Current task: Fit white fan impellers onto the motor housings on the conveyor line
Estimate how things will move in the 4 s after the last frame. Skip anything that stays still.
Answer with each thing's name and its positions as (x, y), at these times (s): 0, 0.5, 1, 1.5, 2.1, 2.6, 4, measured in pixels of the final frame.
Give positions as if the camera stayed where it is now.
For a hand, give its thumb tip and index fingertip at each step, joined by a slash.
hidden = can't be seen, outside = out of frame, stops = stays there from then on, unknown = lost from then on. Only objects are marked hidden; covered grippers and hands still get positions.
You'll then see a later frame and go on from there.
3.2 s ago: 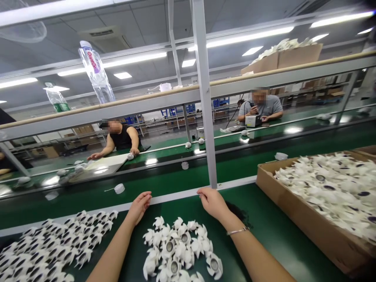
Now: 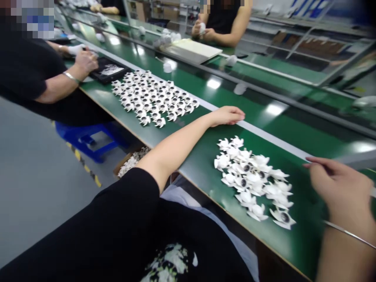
white fan impeller: (237, 143) (240, 139) (241, 131) (251, 131) (267, 141) stops
white motor housing with wire: outside outside outside outside outside outside (303, 148)
left hand: (244, 118)/(246, 116) (243, 140)/(246, 138) (247, 135)/(246, 131) (255, 131)/(261, 130) (268, 144)/(268, 143) (261, 147)/(275, 130) (271, 140)/(277, 130)
right hand: (318, 169)/(312, 161) outside (338, 206)/(326, 199) (327, 199)/(320, 200) (321, 197)/(317, 198) (290, 145)/(287, 148) (299, 133)/(317, 120)

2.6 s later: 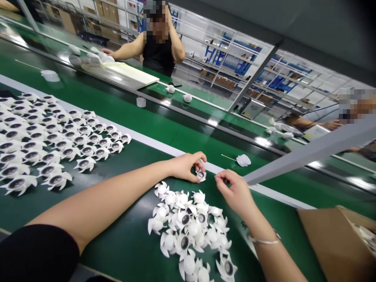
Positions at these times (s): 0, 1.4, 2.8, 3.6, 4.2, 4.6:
white fan impeller: (199, 197) (199, 197) (199, 197) (197, 181) stops
white motor housing with wire: (243, 161) (229, 160) (210, 168) (160, 124) stops
left hand: (198, 184)/(206, 164) (203, 177)/(207, 163) (211, 177)/(205, 169) (202, 181)/(201, 180) (198, 187)/(201, 177) (196, 186)/(207, 174)
right hand: (218, 179)/(217, 182) (223, 164)/(230, 150) (208, 175)/(207, 165) (253, 225)/(250, 224) (250, 213)/(250, 218) (204, 178)/(203, 181)

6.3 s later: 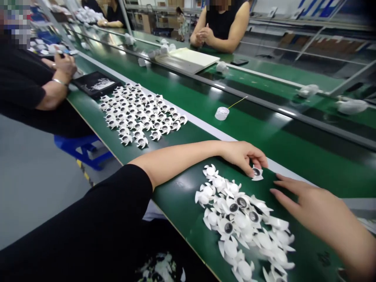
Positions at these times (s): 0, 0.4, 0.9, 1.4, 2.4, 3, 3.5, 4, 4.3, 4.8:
white fan impeller: hidden hidden hidden hidden (233, 185) (233, 185) (233, 185) (233, 185) (244, 186) (260, 180)
white motor housing with wire: hidden hidden hidden outside (375, 173) (283, 166) (283, 171) outside stops
left hand: (252, 179)/(267, 170) (254, 179)/(268, 169) (261, 177)/(265, 167) (261, 178)/(262, 168) (258, 183)/(270, 172) (273, 171)/(271, 165) (274, 175)/(269, 168) (229, 186)/(254, 190) (244, 189)/(250, 187) (268, 173)/(262, 166)
right hand: (274, 191)/(273, 184) (273, 190)/(272, 182) outside outside (304, 178)/(320, 164) (265, 185)/(264, 177) (269, 185)/(263, 177) (362, 206)/(349, 203) (363, 253)/(340, 249) (344, 257)/(332, 257)

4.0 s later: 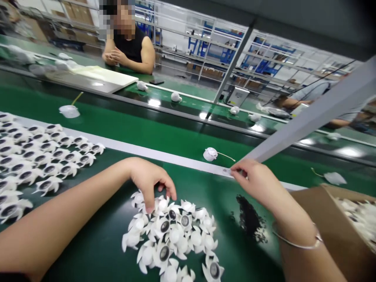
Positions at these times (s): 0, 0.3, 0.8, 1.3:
white fan impeller: (161, 204) (171, 200) (182, 186) (181, 186)
left hand: (149, 213)/(176, 200) (167, 206)/(175, 198) (183, 178)/(183, 171) (176, 192)/(186, 182)
right hand: (232, 174)/(229, 175) (242, 204)/(236, 209) (239, 213)/(236, 217) (193, 185)/(191, 189)

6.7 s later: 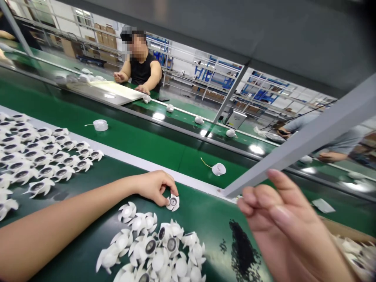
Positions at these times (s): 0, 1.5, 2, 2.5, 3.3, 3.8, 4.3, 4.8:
white fan impeller: (128, 211) (128, 211) (128, 211) (128, 211) (128, 211) (128, 211) (138, 201) (172, 193)
white motor housing with wire: (219, 169) (219, 169) (219, 169) (167, 155) (166, 192) (169, 196) (201, 155) (201, 155)
left hand: (167, 205)/(178, 198) (166, 205)/(178, 198) (165, 208)/(177, 198) (165, 209)/(176, 198) (177, 184)/(181, 183) (154, 213)/(164, 196) (137, 204)/(143, 198) (173, 193)/(176, 197)
right hand: (272, 202)/(266, 178) (248, 210)/(247, 180) (196, 190)/(194, 185) (179, 160)/(166, 147) (180, 205)/(182, 201) (179, 211)/(179, 210) (234, 228)/(230, 228) (231, 242)/(226, 242)

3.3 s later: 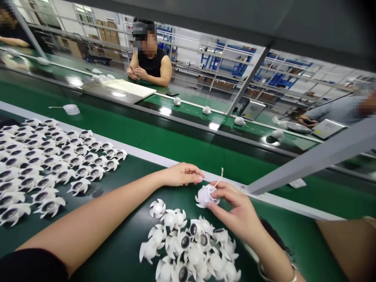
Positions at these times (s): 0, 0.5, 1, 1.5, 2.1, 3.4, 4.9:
white fan impeller: (157, 208) (157, 208) (164, 197) (196, 190) (195, 190) (194, 191) hidden
white motor housing with wire: (208, 194) (211, 198) (239, 154) stops
white motor housing with wire: (297, 183) (297, 183) (297, 183) (297, 183) (297, 183) (226, 160) (224, 160)
left hand: (204, 182)/(205, 180) (185, 210)/(190, 193) (167, 201)/(170, 196) (199, 190)/(203, 194) (194, 202)/(209, 176) (190, 206)/(208, 171) (178, 240)/(177, 212)
right hand: (209, 203)/(210, 199) (207, 208)/(206, 206) (266, 225)/(261, 225) (262, 238)/(256, 238) (206, 191)/(206, 196) (231, 165)/(222, 155) (249, 186)/(256, 172)

